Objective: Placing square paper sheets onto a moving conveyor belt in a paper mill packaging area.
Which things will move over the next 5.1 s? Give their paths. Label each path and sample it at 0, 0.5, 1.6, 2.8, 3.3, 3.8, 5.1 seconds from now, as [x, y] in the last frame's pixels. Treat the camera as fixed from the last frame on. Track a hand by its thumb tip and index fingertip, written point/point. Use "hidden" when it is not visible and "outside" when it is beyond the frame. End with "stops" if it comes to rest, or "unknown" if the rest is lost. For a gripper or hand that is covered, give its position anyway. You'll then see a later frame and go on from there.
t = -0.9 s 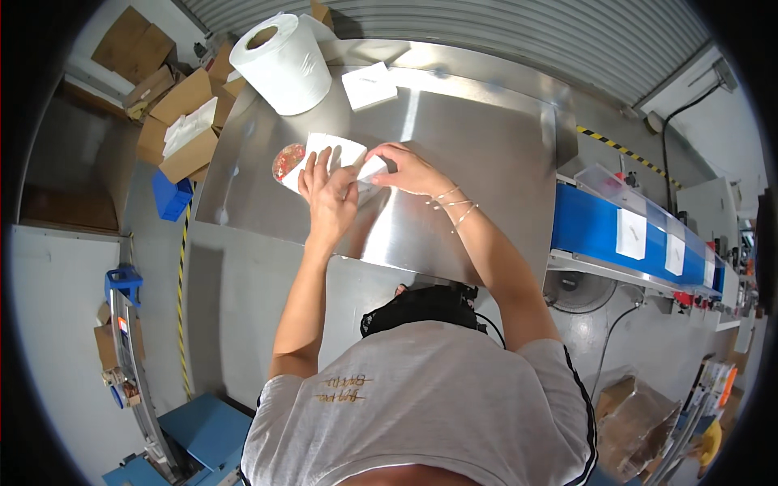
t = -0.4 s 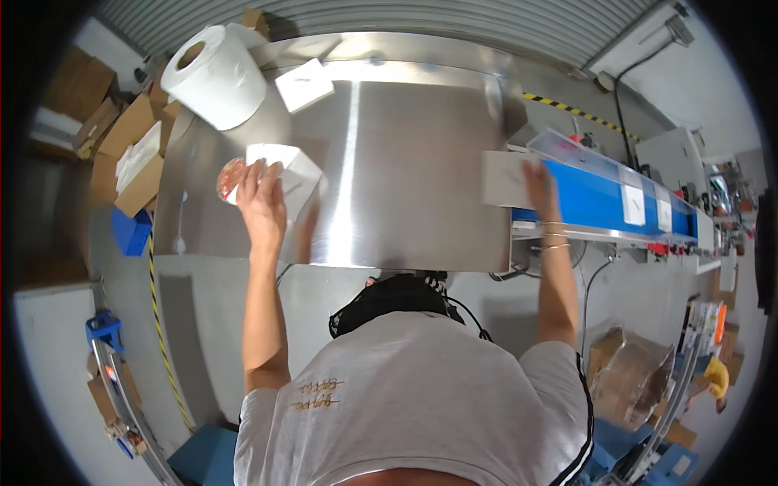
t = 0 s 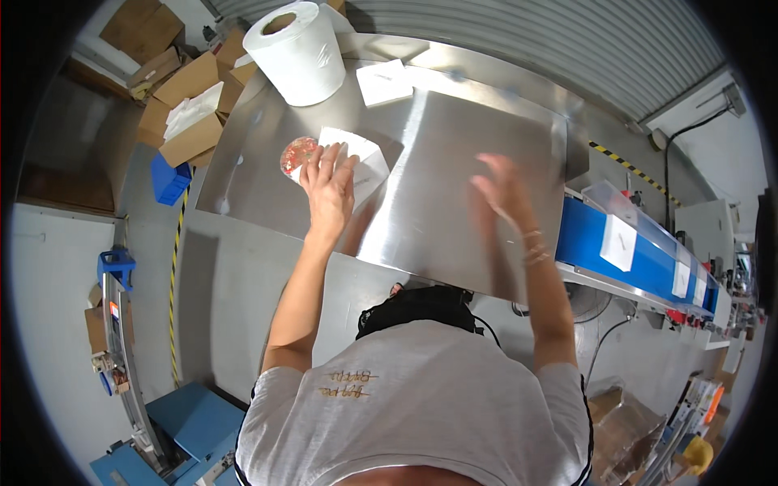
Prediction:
white square paper stack: hidden [380, 176] [712, 299] [712, 299] [712, 299] [712, 299] hidden
white square paper stack: hidden hidden hidden hidden [522, 238] [621, 249] [688, 288]
white square paper stack: [350, 162] [343, 151] [471, 223] [467, 212] [466, 199] [504, 223] [648, 258]
left hand: [346, 176]/[354, 158] [351, 171]/[322, 141] [498, 248]/[510, 229] [488, 236]/[499, 217] [498, 234]/[502, 218] [523, 243]/[541, 234] [528, 248]/[535, 239]
right hand: [481, 178]/[484, 158] [393, 178]/[393, 162] [564, 238]/[570, 220] [567, 227]/[577, 204] [521, 237]/[516, 217] [639, 250]/[653, 251] [584, 319]/[589, 322]

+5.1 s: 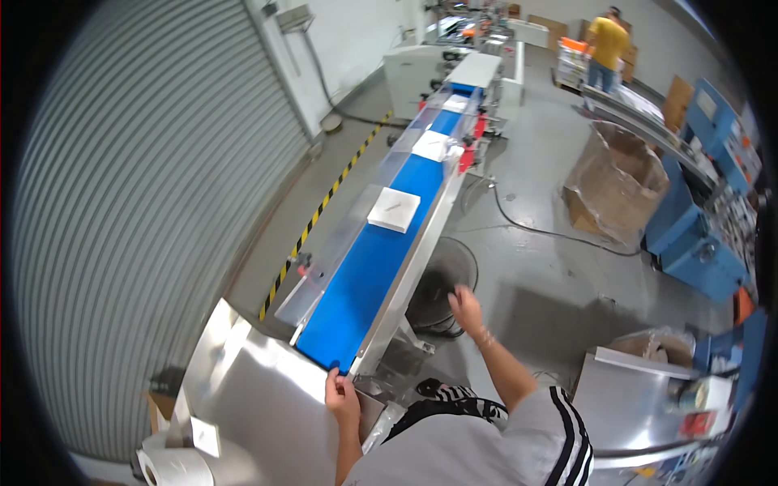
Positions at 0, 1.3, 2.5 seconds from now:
left hand: [345, 379]/[338, 370] [457, 414]/[456, 396] [654, 447]/[657, 443]
right hand: [450, 297]/[456, 289] outside outside

